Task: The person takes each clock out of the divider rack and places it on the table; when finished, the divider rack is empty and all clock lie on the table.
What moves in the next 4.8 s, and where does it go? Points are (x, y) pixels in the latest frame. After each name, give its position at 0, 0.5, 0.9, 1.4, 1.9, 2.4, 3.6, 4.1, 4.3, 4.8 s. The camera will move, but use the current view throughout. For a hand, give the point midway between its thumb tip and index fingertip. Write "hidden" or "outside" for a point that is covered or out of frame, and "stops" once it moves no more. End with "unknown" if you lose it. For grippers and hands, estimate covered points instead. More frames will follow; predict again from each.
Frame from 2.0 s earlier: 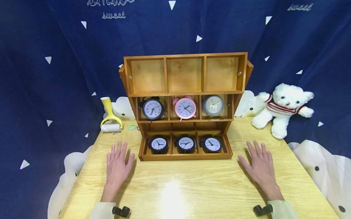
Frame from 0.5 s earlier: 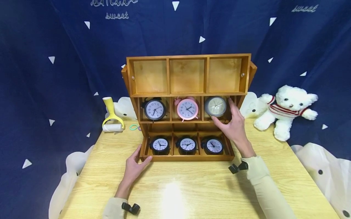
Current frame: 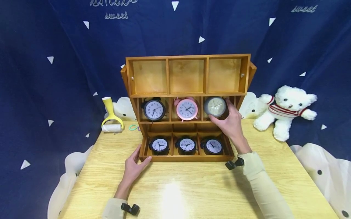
grey-blue round alarm clock: (215, 106) (215, 107) (215, 107) (217, 107) (220, 108) (227, 114) (256, 122) (249, 122) (247, 123) (242, 124)
right hand: (219, 108) (217, 108) (217, 108) (219, 108) (223, 109) (230, 115) (258, 123) (251, 123) (248, 124) (242, 125)

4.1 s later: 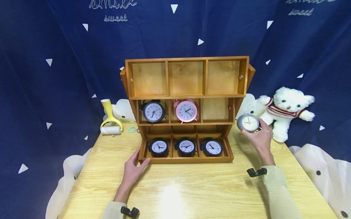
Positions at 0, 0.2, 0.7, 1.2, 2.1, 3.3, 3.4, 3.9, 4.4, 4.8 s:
grey-blue round alarm clock: (248, 123) (246, 124) (241, 126) (239, 124) stops
right hand: (250, 124) (247, 126) (241, 126) (239, 125) (249, 120) (235, 123) (231, 123) (211, 122) (196, 116) (187, 115)

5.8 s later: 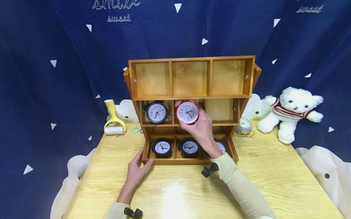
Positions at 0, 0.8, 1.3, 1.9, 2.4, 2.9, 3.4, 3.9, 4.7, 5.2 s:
pink twin-bell alarm clock: (188, 113) (197, 116) (213, 120) (239, 130) (263, 129) (268, 131) (269, 140) (272, 146) stops
right hand: (187, 112) (197, 118) (214, 122) (242, 132) (266, 131) (271, 132) (270, 141) (271, 146) (273, 146) (285, 143)

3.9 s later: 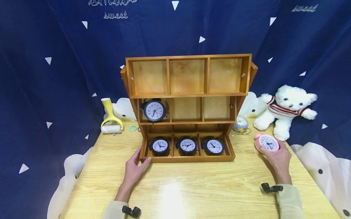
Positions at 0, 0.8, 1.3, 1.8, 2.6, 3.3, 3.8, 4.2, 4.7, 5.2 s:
right hand: (267, 143) (269, 143) (281, 140) (273, 129) (227, 125) (200, 123) (185, 123) (175, 121) (163, 115) (159, 113)

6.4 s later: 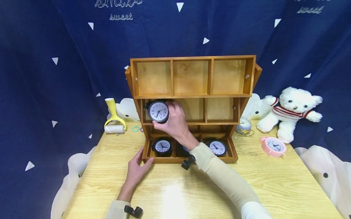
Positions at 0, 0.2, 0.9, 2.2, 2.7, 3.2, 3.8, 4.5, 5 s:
black twin-bell alarm clock: (159, 111) (159, 112) (167, 123) (210, 139) (226, 143) (249, 146) (258, 146) (256, 150) (258, 149)
right hand: (161, 113) (162, 114) (169, 123) (212, 140) (229, 144) (253, 148) (260, 147) stops

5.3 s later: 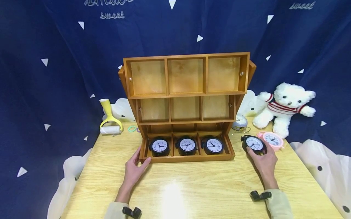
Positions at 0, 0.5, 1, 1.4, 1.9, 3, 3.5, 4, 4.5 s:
left hand: (147, 152) (147, 152) (147, 152) (147, 152) (147, 152) (157, 147) (162, 146) (162, 147) (162, 144)
right hand: (256, 144) (249, 142) (230, 149) stops

